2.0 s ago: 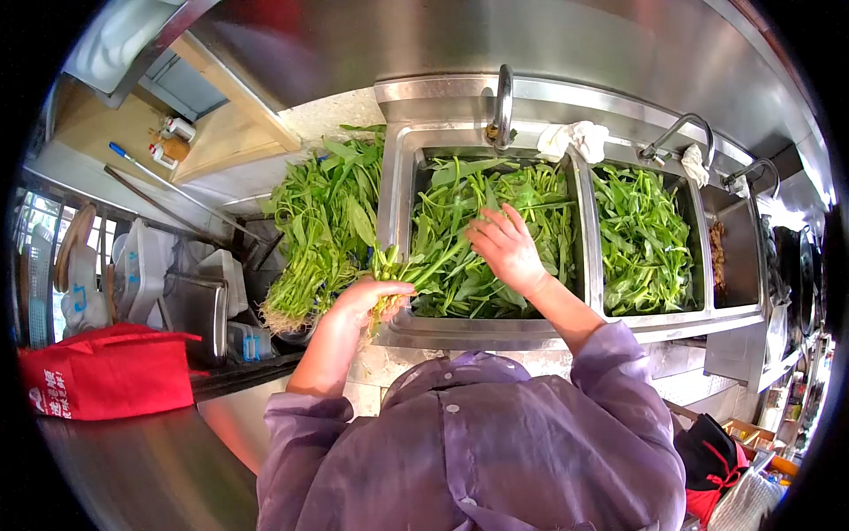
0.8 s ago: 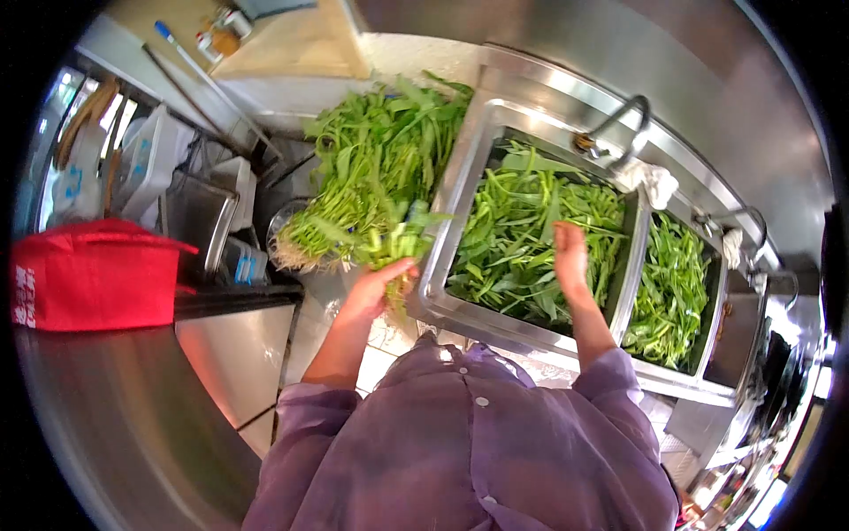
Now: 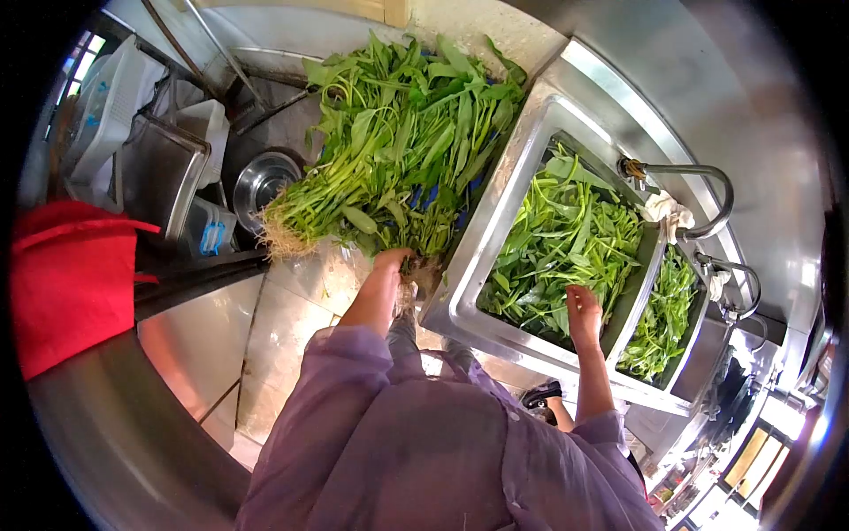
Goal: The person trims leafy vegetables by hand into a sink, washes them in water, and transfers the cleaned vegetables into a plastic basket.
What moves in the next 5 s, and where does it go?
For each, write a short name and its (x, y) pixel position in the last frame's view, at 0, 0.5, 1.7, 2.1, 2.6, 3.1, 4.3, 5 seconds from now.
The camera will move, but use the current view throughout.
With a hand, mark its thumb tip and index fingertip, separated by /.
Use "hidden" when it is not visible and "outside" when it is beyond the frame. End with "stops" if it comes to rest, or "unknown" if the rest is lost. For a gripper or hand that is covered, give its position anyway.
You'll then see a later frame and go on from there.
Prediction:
bunch of water spinach with roots: (405, 236) (407, 237) (511, 306) (499, 310) (521, 289) (490, 267) (461, 265) (487, 289)
left hand: (413, 247)/(414, 253) (416, 243)/(420, 249) (508, 337)/(504, 324) (500, 339)/(496, 322) (519, 315)/(515, 300) (496, 288)/(491, 282) (469, 291)/(462, 283) (486, 322)/(482, 301)
right hand: (571, 293)/(571, 288) (574, 307)/(573, 302) (637, 285)/(644, 281) (613, 298)/(614, 289) (636, 261)/(629, 258) (508, 355)/(509, 350) (431, 371)/(415, 359) (623, 286)/(624, 277)

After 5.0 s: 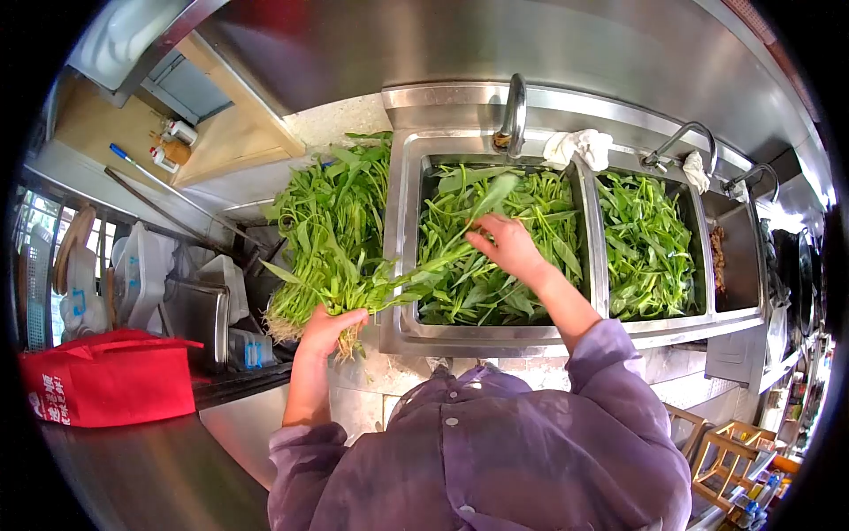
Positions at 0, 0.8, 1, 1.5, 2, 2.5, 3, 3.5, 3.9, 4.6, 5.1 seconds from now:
bunch of water spinach with roots: (353, 292) (398, 272) (397, 271) (405, 273) (409, 284) (311, 336) (346, 436) (409, 522) outside hidden hidden
left hand: (362, 314)/(359, 303) (406, 290)/(405, 287) (405, 289)/(407, 290) (419, 290)/(415, 280) (417, 301)/(419, 298) (328, 345)/(331, 341) (360, 434)/(358, 431) (420, 519)/(418, 515) outside (408, 463)/(408, 461) (365, 310)/(362, 309)
right hand: (477, 235)/(480, 227) (495, 249)/(494, 239) (485, 260)/(483, 253) (463, 276)/(463, 261) (484, 237)/(463, 253) (476, 246)/(480, 225) (389, 355)/(367, 326) (391, 343)/(372, 315) (390, 351)/(377, 323) (453, 284)/(448, 259) (500, 282)/(502, 268)

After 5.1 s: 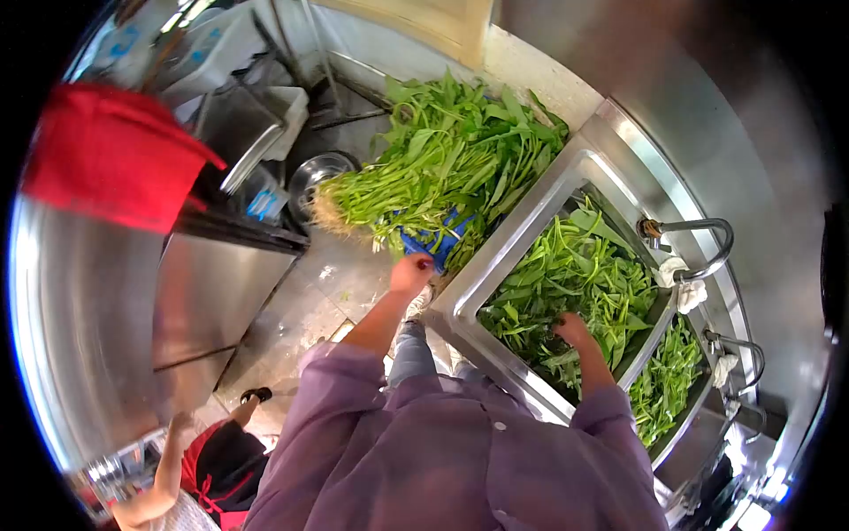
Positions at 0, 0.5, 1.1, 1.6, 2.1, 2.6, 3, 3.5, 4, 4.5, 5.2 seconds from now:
long leafy water spinach bunch: hidden hidden hidden hidden (476, 160) (488, 169) (543, 221) (546, 257) (567, 282) (565, 273) (562, 285)
left hand: (435, 266)/(429, 261) (466, 253)/(452, 255) (430, 248)/(425, 239) (438, 257)/(437, 251) (422, 178)/(423, 182) (381, 187)/(383, 213) (348, 206)/(353, 229) (435, 201)/(428, 222) (507, 268)/(494, 274) (484, 242)/(472, 259) (497, 253)/(487, 266)
right hand: (554, 331)/(562, 320) (551, 328)/(561, 324) (553, 328)/(560, 322) (558, 348)/(563, 341) (560, 329)/(565, 322) (602, 303)/(610, 291) (652, 257)/(661, 245) (609, 305)/(596, 306) (638, 312)/(624, 311) (620, 308)/(622, 299) (619, 318)/(624, 309)

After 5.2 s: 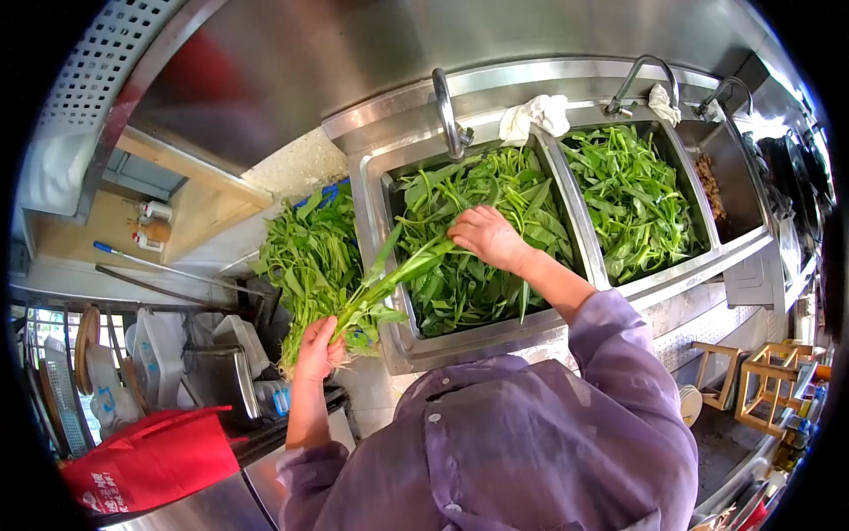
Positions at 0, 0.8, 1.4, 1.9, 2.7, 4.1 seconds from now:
long leafy water spinach bunch: (385, 283) (398, 284) (411, 268) (404, 288) (415, 278) (408, 279)
left hand: (330, 317)/(337, 329) (348, 313)/(351, 336) (363, 307)/(375, 327) (366, 309)/(374, 330) (389, 301)/(389, 317) (386, 273)/(379, 285)
right hand: (461, 238)/(457, 227) (453, 251)/(455, 243) (512, 194)/(501, 202) (455, 255)/(453, 247) (527, 194)/(533, 193) (436, 269)/(451, 260)

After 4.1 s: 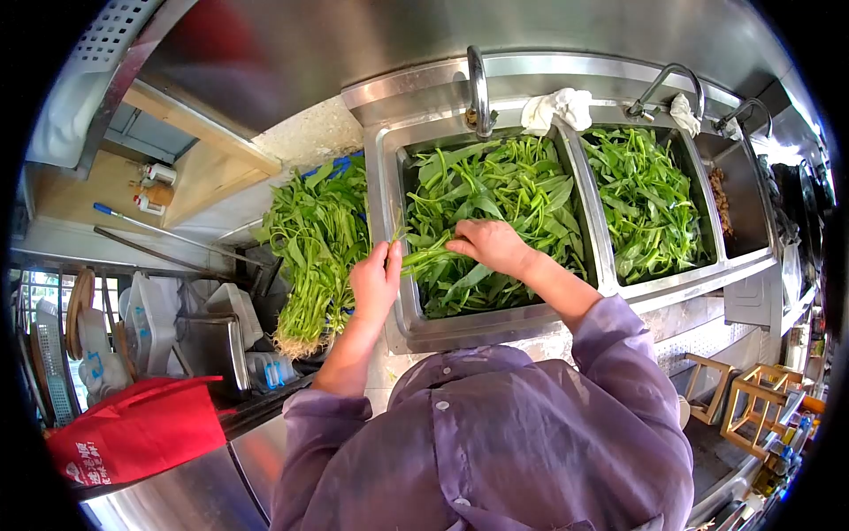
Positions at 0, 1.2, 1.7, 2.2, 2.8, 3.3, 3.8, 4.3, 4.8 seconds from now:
long leafy water spinach bunch: (422, 255) (410, 248) (412, 246) (420, 258) (410, 263) (387, 321) (390, 468) outside hidden
left hand: (401, 247)/(391, 259) (401, 242)/(404, 258) (410, 252)/(403, 260) (414, 266)/(408, 265) (398, 260)/(405, 266) (393, 335)/(390, 320) (390, 468)/(384, 472) outside (417, 487)/(415, 483)
right hand: (452, 247)/(467, 239) (427, 271)/(425, 262) (424, 267)/(426, 262) (480, 218)/(477, 197) (433, 253)/(435, 258) (421, 253)/(412, 250) (377, 466)/(378, 462) (392, 504)/(399, 501) (464, 287)/(461, 276)

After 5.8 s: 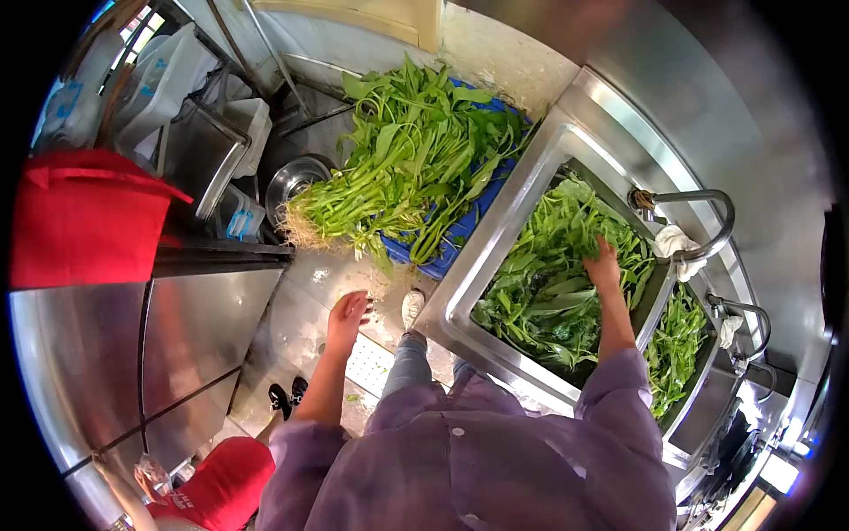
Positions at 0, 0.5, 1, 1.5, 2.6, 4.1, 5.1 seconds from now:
thin bunch of water spinach stalks: (444, 219) (451, 214) (467, 179) (539, 202) (565, 268) (560, 264) (519, 298)
left hand: (363, 299)/(366, 294) (430, 257)/(415, 253) (395, 249)/(405, 269) (446, 274)/(451, 289) (462, 307)/(455, 309) (444, 297)/(433, 313) (402, 305)/(392, 328)
right hand: (576, 259)/(591, 237) (517, 270)/(524, 252) (536, 269)/(537, 249) (471, 304)/(472, 292) (563, 300)/(568, 286) (619, 323)/(622, 321) (590, 300)/(597, 290)

